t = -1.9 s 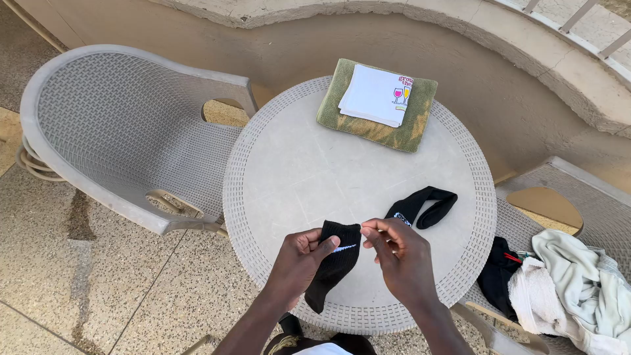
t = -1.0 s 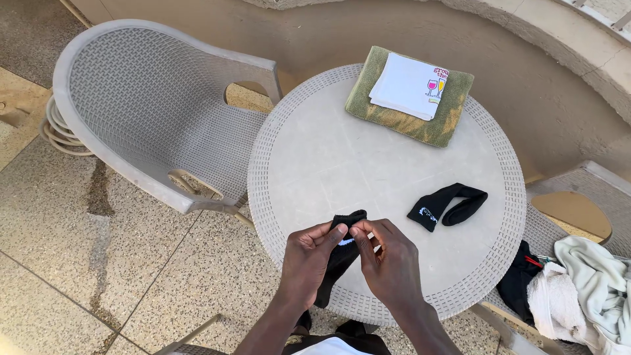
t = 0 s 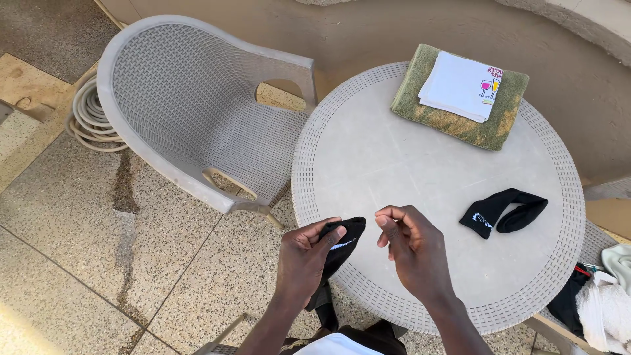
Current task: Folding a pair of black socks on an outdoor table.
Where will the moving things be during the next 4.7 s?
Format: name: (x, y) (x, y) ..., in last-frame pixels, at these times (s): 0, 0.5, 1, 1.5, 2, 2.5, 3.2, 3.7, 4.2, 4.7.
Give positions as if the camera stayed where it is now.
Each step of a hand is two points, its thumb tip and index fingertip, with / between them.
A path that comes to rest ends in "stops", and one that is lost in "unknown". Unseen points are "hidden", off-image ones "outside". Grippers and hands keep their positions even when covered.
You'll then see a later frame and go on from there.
black sock with white swoosh: (340, 247) (332, 265) (362, 261) (451, 274) (478, 275) (455, 263) (428, 244) (395, 249) (351, 224) (364, 239)
left hand: (342, 231)/(343, 220) (339, 255)/(346, 253) (372, 242)/(380, 233) (470, 251)/(464, 259) (498, 269)/(486, 245) (456, 262)/(439, 222) (427, 248)/(414, 202) (397, 239)/(389, 195) (347, 232)/(345, 190) (381, 240)/(384, 223)
right hand: (385, 218)/(379, 217) (346, 249)/(340, 242) (572, 244)/(558, 243) (549, 334)/(559, 325) (516, 261)/(506, 257) (476, 260)/(472, 245) (449, 250)/(446, 238) (465, 219)/(449, 227) (416, 227)/(411, 219) (392, 230)/(391, 227)

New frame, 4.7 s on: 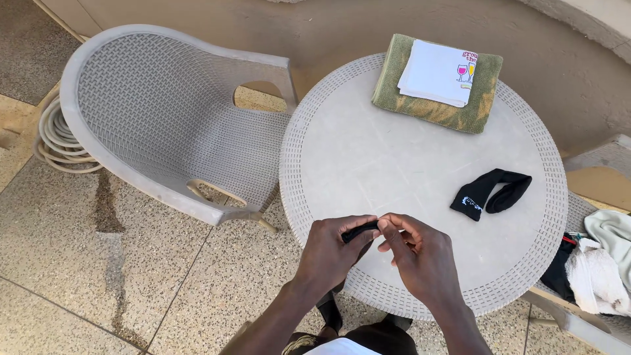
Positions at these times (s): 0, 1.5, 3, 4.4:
black sock with white swoosh: (357, 237) (465, 289) (377, 280) (361, 287)
left hand: (373, 236)/(374, 218) (461, 269)/(463, 260) (383, 251)/(394, 254) (373, 255)/(386, 254)
right hand: (383, 225)/(382, 221) (492, 285)/(489, 264) (401, 246)/(397, 242) (389, 254)/(389, 253)

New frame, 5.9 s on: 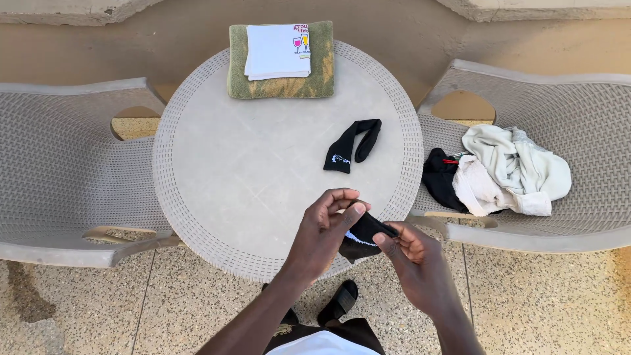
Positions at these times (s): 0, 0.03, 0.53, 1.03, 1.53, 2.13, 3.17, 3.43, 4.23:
black sock with white swoosh: (363, 235) (363, 234) (363, 213) (317, 216) (299, 192) (300, 210) (268, 208) (259, 207) (279, 210)
left hand: (360, 206)/(363, 200) (364, 204)/(362, 195) (340, 182)/(345, 213) (284, 171)/(299, 201) (288, 188)/(304, 210) (278, 188)/(298, 201) (251, 185)/(274, 203) (256, 195)/(258, 227) (279, 193)/(288, 210)
right hand: (378, 239)/(371, 228) (379, 235)/(370, 225) (443, 173)/(421, 191) (337, 195)/(341, 221) (310, 198)/(312, 180) (328, 182)/(328, 178) (286, 202)/(286, 191) (268, 203)/(268, 195) (303, 201)/(306, 200)

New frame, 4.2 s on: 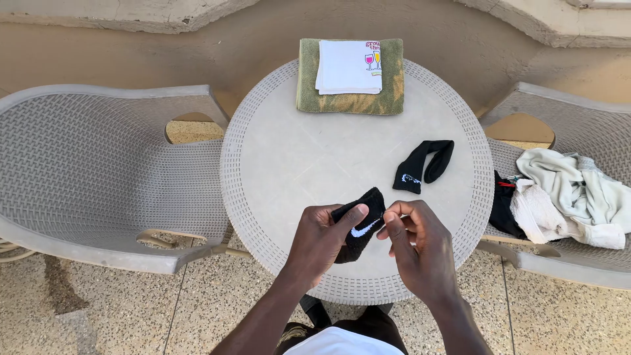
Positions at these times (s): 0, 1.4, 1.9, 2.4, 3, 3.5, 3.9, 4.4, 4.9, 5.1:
black sock with white swoosh: (360, 225) (423, 219) (413, 220) (384, 228) (349, 225) (339, 218) (326, 220) (335, 219) (350, 215) (359, 214)
left hand: (364, 207)/(367, 224) (408, 203)/(415, 224) (403, 203)/(414, 222) (371, 210)/(386, 225) (355, 227)/(348, 214) (339, 230)/(332, 202) (318, 234)/(322, 197) (357, 240)/(351, 227) (356, 217)/(363, 225) (366, 219)/(370, 229)
right hand: (388, 218)/(387, 216) (464, 183)/(461, 177) (442, 193)/(437, 191) (403, 203)/(396, 198) (376, 222)/(370, 214) (393, 199)/(389, 195) (349, 236)/(346, 222) (356, 220)/(354, 217) (370, 218)/(369, 205) (383, 214)/(380, 210)

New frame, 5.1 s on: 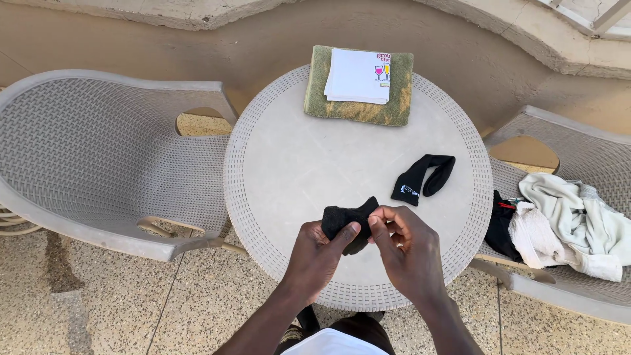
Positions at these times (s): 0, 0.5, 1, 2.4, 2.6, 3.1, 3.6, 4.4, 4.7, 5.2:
black sock with white swoosh: (350, 221) (376, 224) (401, 220) (378, 213) (377, 214) (346, 220) (331, 234) (334, 238) (344, 239) (349, 217)
left hand: (356, 226)/(359, 236) (383, 228)/(386, 244) (404, 217)/(405, 236) (387, 234)/(389, 228) (376, 238)/(381, 226) (348, 243)/(352, 226) (329, 236)/(317, 202) (338, 236)/(342, 240) (339, 231)/(345, 233) (368, 248)/(352, 207)
right hand: (373, 222)/(371, 219) (397, 227)/(395, 218) (424, 223)/(425, 208) (396, 224)/(394, 213) (412, 205)/(407, 202) (381, 204)/(371, 208) (352, 230)/(345, 228) (353, 240)/(351, 228) (372, 224)/(370, 222) (380, 247)/(378, 236)

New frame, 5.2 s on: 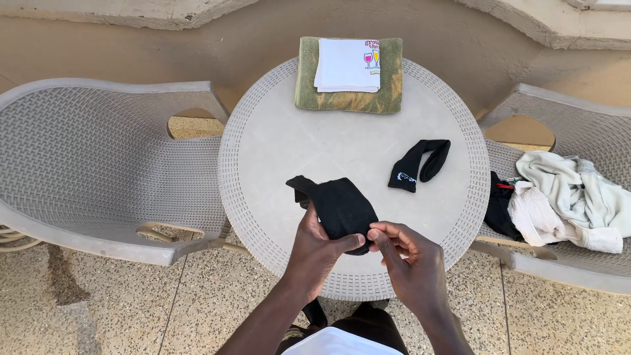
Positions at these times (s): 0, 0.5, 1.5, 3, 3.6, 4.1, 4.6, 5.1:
black sock with white swoosh: (342, 210) (382, 205) (407, 194) (314, 212) (324, 212) (358, 218) (357, 239) (389, 233)
left hand: (362, 240)/(344, 199) (402, 228)/(390, 202) (427, 218)/(412, 187) (335, 232)/(320, 202) (333, 220)/(330, 201) (361, 222)/(356, 202) (370, 247)/(362, 212) (373, 202)/(389, 220)
right hand: (375, 238)/(373, 226) (410, 219)/(411, 213) (439, 204)/(435, 195) (354, 218)/(351, 213) (464, 217)/(454, 224) (375, 266)/(409, 228) (371, 227)/(369, 215) (413, 206)/(396, 224)

